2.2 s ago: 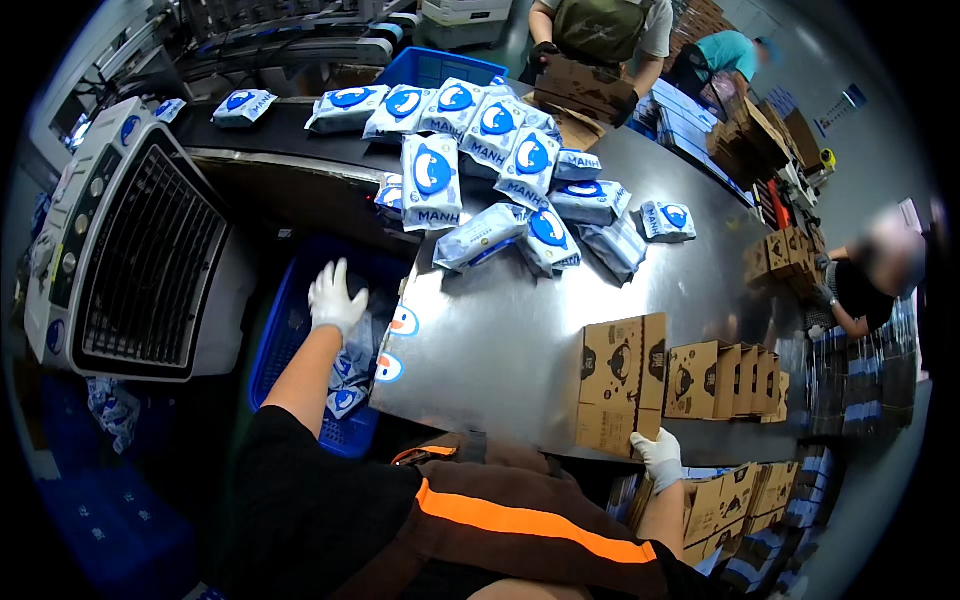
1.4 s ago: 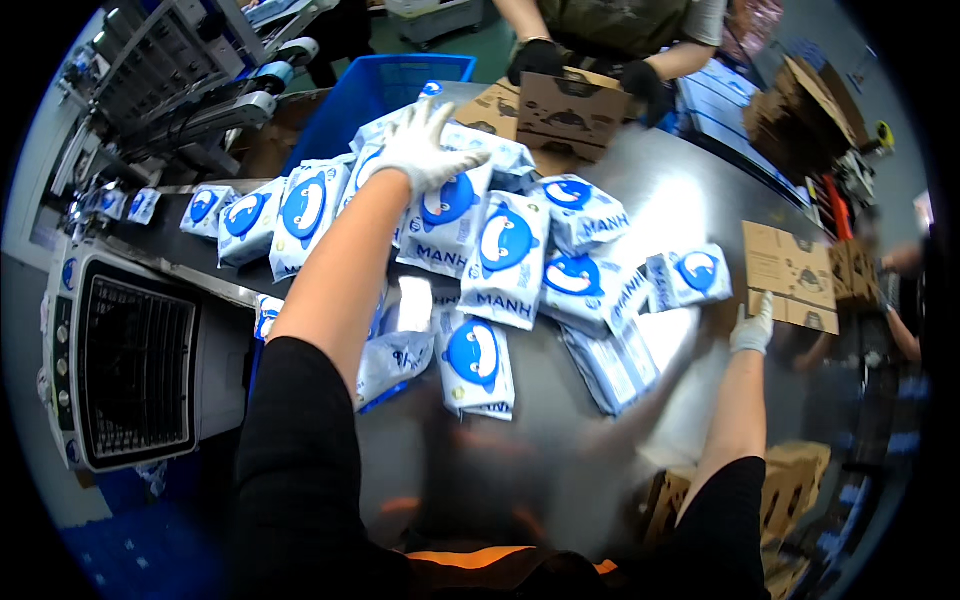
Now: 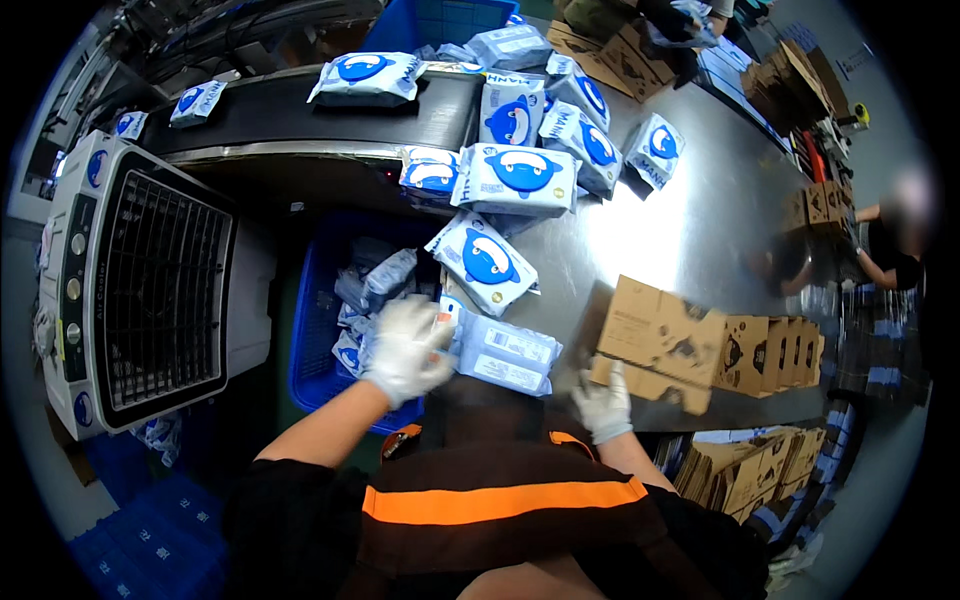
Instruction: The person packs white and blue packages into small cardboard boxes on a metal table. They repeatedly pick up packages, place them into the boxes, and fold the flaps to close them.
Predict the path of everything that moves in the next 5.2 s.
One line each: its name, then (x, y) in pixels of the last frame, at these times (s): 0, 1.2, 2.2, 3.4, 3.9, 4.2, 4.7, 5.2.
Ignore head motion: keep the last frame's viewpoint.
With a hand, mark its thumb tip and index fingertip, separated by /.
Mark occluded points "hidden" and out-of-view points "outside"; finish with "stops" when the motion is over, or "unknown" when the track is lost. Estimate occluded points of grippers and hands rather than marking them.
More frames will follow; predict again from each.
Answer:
small brown cardboard box: (660, 342) (632, 325) (533, 317) (567, 370) (603, 333) (721, 353) (729, 354) (729, 354)
small brown cardboard box: hidden hidden hidden hidden hidden (756, 475) (758, 483) (639, 395)
bunch of white and blue packages: (435, 307) (373, 335) stops
white and blue package: (518, 177) (518, 177) (518, 177) (606, 356) (619, 351) (733, 356) stops
left hand: (445, 359)/(452, 328) (588, 320)/(581, 305) (453, 289)/(459, 273) (545, 286)/(550, 276) (575, 288)/(566, 271) (690, 377)/(693, 356) (741, 482)/(755, 451) (635, 351)/(612, 330)
right hand: (619, 359)/(600, 352) (683, 306)/(686, 292) (545, 363)/(550, 343) (626, 366)/(611, 310) (612, 387)/(605, 373) (716, 378)/(716, 369) (733, 519)/(725, 517) (669, 421)/(677, 398)

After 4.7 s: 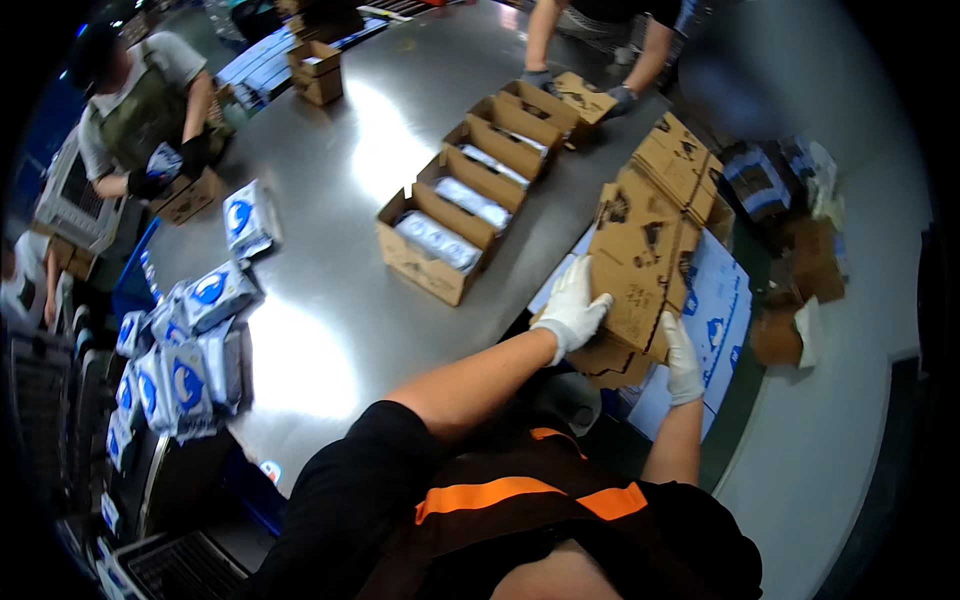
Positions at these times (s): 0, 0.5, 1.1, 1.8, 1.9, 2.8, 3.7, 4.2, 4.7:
small brown cardboard box: (642, 262) (367, 402) (321, 438) (270, 458) (283, 474) (318, 384) (439, 227) (440, 216) (440, 216)
small brown cardboard box: hidden hidden hidden hidden hidden hidden (618, 273) (630, 239) (378, 372)
white and blue package: hidden hidden (176, 383) (176, 383) (176, 383) (301, 406) (439, 225) (435, 210) (435, 210)
left hand: (607, 298)/(586, 255) (309, 396)/(308, 388) (307, 436)/(304, 441) (233, 473)/(231, 458) (254, 460)/(256, 453) (262, 391)/(266, 380) (414, 211)/(418, 223) (597, 292)/(568, 246) (332, 393)/(335, 389)
right hand: (666, 317)/(671, 311) (429, 376)/(406, 358) (346, 420)/(311, 412) (309, 487)/(291, 478) (299, 503)/(293, 500) (340, 402)/(328, 384) (645, 316)/(674, 300) (672, 305)/(685, 276) (410, 334)/(389, 296)

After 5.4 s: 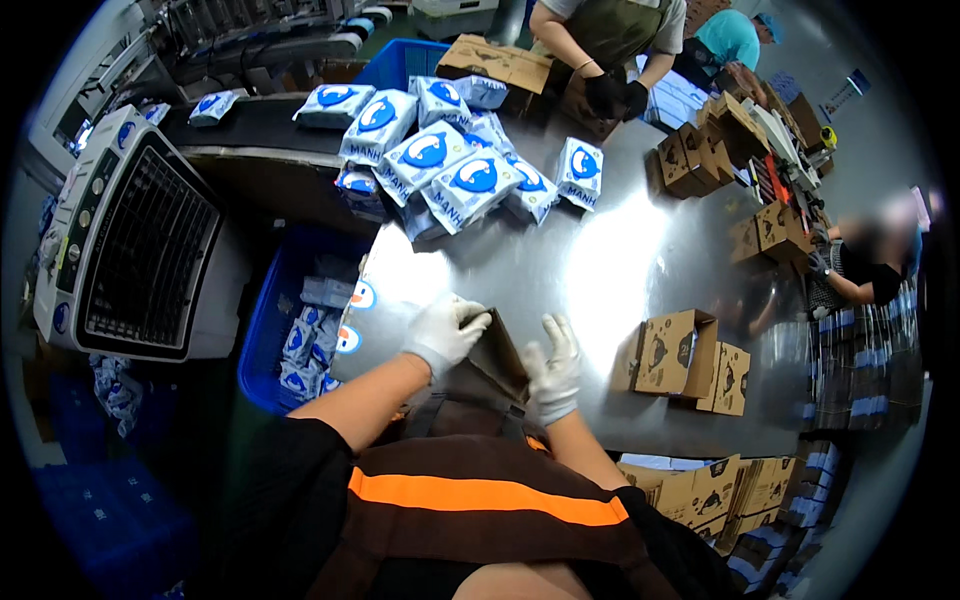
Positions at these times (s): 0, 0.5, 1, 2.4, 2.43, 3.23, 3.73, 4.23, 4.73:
small brown cardboard box: (499, 354) (501, 333) (504, 350) (459, 318) (467, 327) (548, 374) (632, 341) (666, 342) (666, 342)
small brown cardboard box: hidden hidden hidden hidden hidden hidden (704, 487) (708, 506) (556, 394)
white and blue package: (473, 186) (473, 186) (473, 186) (540, 339) (553, 342) (549, 380) (629, 344) (679, 347) (679, 347)
left hand: (483, 321)/(479, 312) (465, 314)/(455, 305) (499, 324)/(493, 281) (433, 261)/(435, 259) (440, 267)/(442, 263) (549, 315)/(538, 296) (627, 347)/(611, 313) (676, 502)/(687, 466) (517, 351)/(514, 348)
right hand: (533, 337)/(559, 312) (506, 319)/(554, 277) (537, 316)/(525, 314) (517, 355)/(533, 308) (531, 354)/(550, 310) (559, 370)/(571, 350) (692, 464)/(701, 449) (667, 560)/(673, 563) (596, 412)/(619, 392)

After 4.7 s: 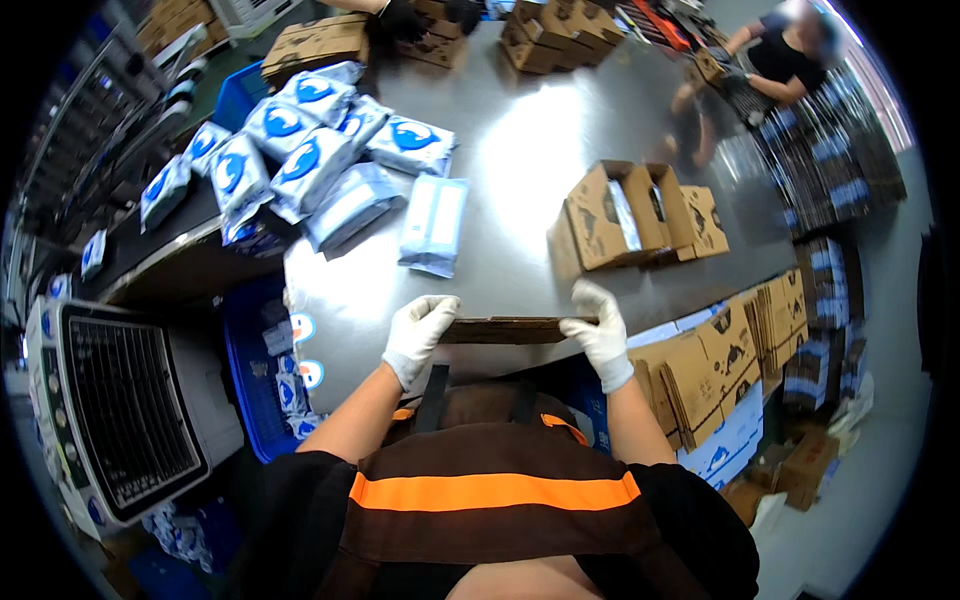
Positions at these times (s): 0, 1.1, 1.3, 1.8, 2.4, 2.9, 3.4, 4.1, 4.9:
small brown cardboard box: (701, 222) (701, 222) (701, 222) (701, 222) (701, 222) (701, 222) (686, 216) (682, 209) (662, 199)
small brown cardboard box: (506, 328) (329, 313) (334, 331) (365, 327) (459, 295) (456, 276) (521, 225) (502, 227) (502, 227)
white and blue package: (435, 223) (435, 223) (435, 223) (473, 251) (474, 306) (448, 278) (509, 237) stops
left hand: (454, 302)/(453, 300) (279, 325)/(297, 303) (297, 303)/(288, 289) (322, 293)/(321, 284) (422, 251)/(428, 247) (464, 299)/(441, 289) (520, 223)/(490, 201) (703, 241)/(692, 229) (543, 202)/(525, 170)
right hand: (567, 320)/(580, 288) (362, 335)/(374, 321) (356, 380)/(360, 365) (448, 274)/(469, 225) (481, 320)/(476, 286) (469, 307)/(462, 291) (670, 232)/(695, 209) (695, 228)/(695, 224) (644, 220)/(647, 219)

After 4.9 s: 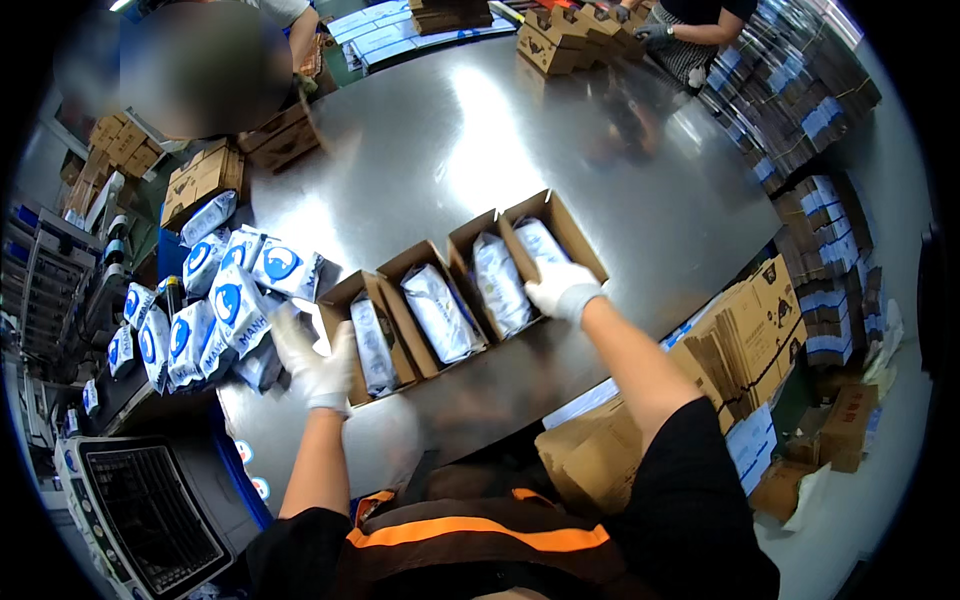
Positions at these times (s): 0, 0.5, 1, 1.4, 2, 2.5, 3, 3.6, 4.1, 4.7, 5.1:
small brown cardboard box: (552, 243) (633, 213) (646, 229) stops
small brown cardboard box: (495, 279) (583, 239) (603, 242) stops
small brown cardboard box: (435, 310) (537, 260) (556, 256) stops
small brown cardboard box: (367, 337) (484, 281) (499, 275) stops
small brown cardboard box: hidden (599, 453) (662, 436) (489, 440) (329, 424) (336, 441) (288, 438) (304, 439) (360, 420) (446, 306) (455, 292)
small brown cardboard box: hidden hidden hidden hidden hidden hidden hidden hidden hidden (629, 441) (657, 441)
white and blue package: (542, 246) (619, 216) (645, 244) hidden hidden hidden hidden hidden hidden hidden hidden
white and blue package: (499, 282) (584, 241) (605, 240) stops
white and blue package: (439, 312) (538, 264) (555, 257) stops
white and blue package: (372, 343) (488, 286) (502, 276) stops
white and blue package: hidden hidden hidden hidden (236, 316) (236, 316) (236, 316) (278, 288) (351, 439) (437, 306) (449, 299)
left hand: (370, 324)/(344, 294) (491, 300)/(463, 284) (617, 461)/(605, 407) (424, 412)/(374, 349) (266, 422)/(266, 421) (294, 411)/(282, 398) (241, 436)/(255, 420) (250, 420)/(259, 410) (296, 396)/(308, 384) (376, 365)/(367, 344) (597, 471)/(596, 422)
right hand: (526, 283)/(540, 273) (612, 246)/(616, 231) (669, 494)/(692, 498) (550, 504)/(563, 478) (363, 425)/(374, 381) (359, 427)/(351, 414) (294, 481)/(299, 467) (279, 319)/(279, 257) (350, 457)/(341, 409) (441, 356)/(443, 318) (694, 479)/(705, 470)

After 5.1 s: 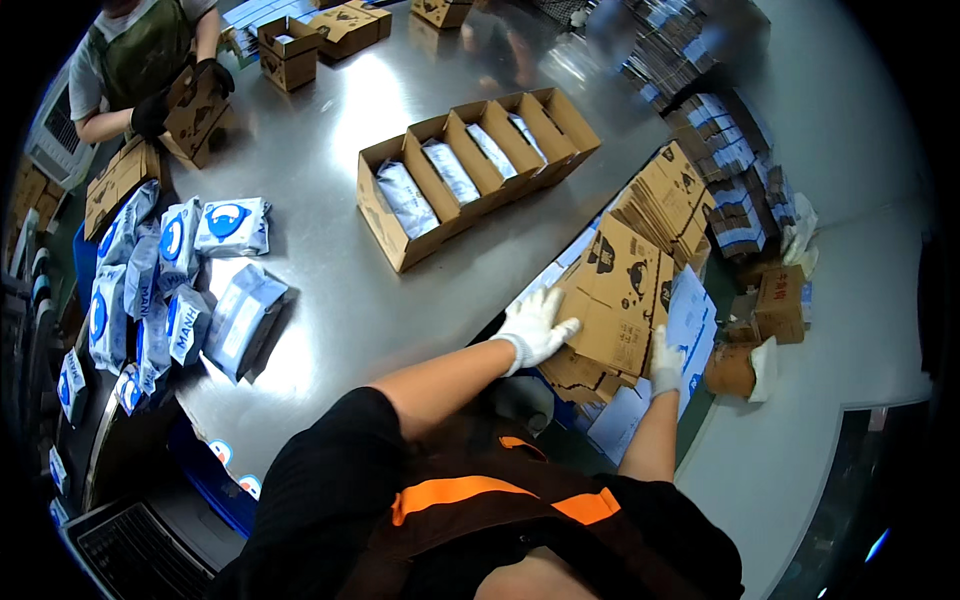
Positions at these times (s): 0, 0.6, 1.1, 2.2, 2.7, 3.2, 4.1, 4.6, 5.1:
small brown cardboard box: (618, 295) (366, 354) (262, 410) (261, 463) (265, 439) (304, 392) (338, 240) (452, 161) (452, 161)
small brown cardboard box: hidden hidden hidden hidden hidden hidden (595, 285) (609, 302) (431, 287)
white and blue package: (245, 319) (245, 319) (245, 319) (245, 319) (326, 347) (308, 406) (339, 249) (458, 155) (458, 155)
left hand: (578, 329)/(559, 292) (312, 344)/(298, 327) (219, 418)/(224, 411) (212, 433)/(218, 425) (216, 414)/(221, 405) (251, 358)/(259, 346) (342, 263)/(316, 263) (509, 203)/(457, 200) (411, 290)/(358, 260)
right hand: (662, 326)/(667, 323) (446, 333)/(437, 306) (291, 355)/(301, 284) (242, 447)/(232, 423) (331, 352)/(322, 320) (322, 400)/(325, 381) (521, 286)/(527, 254) (623, 357)/(643, 350) (533, 343)/(538, 310)

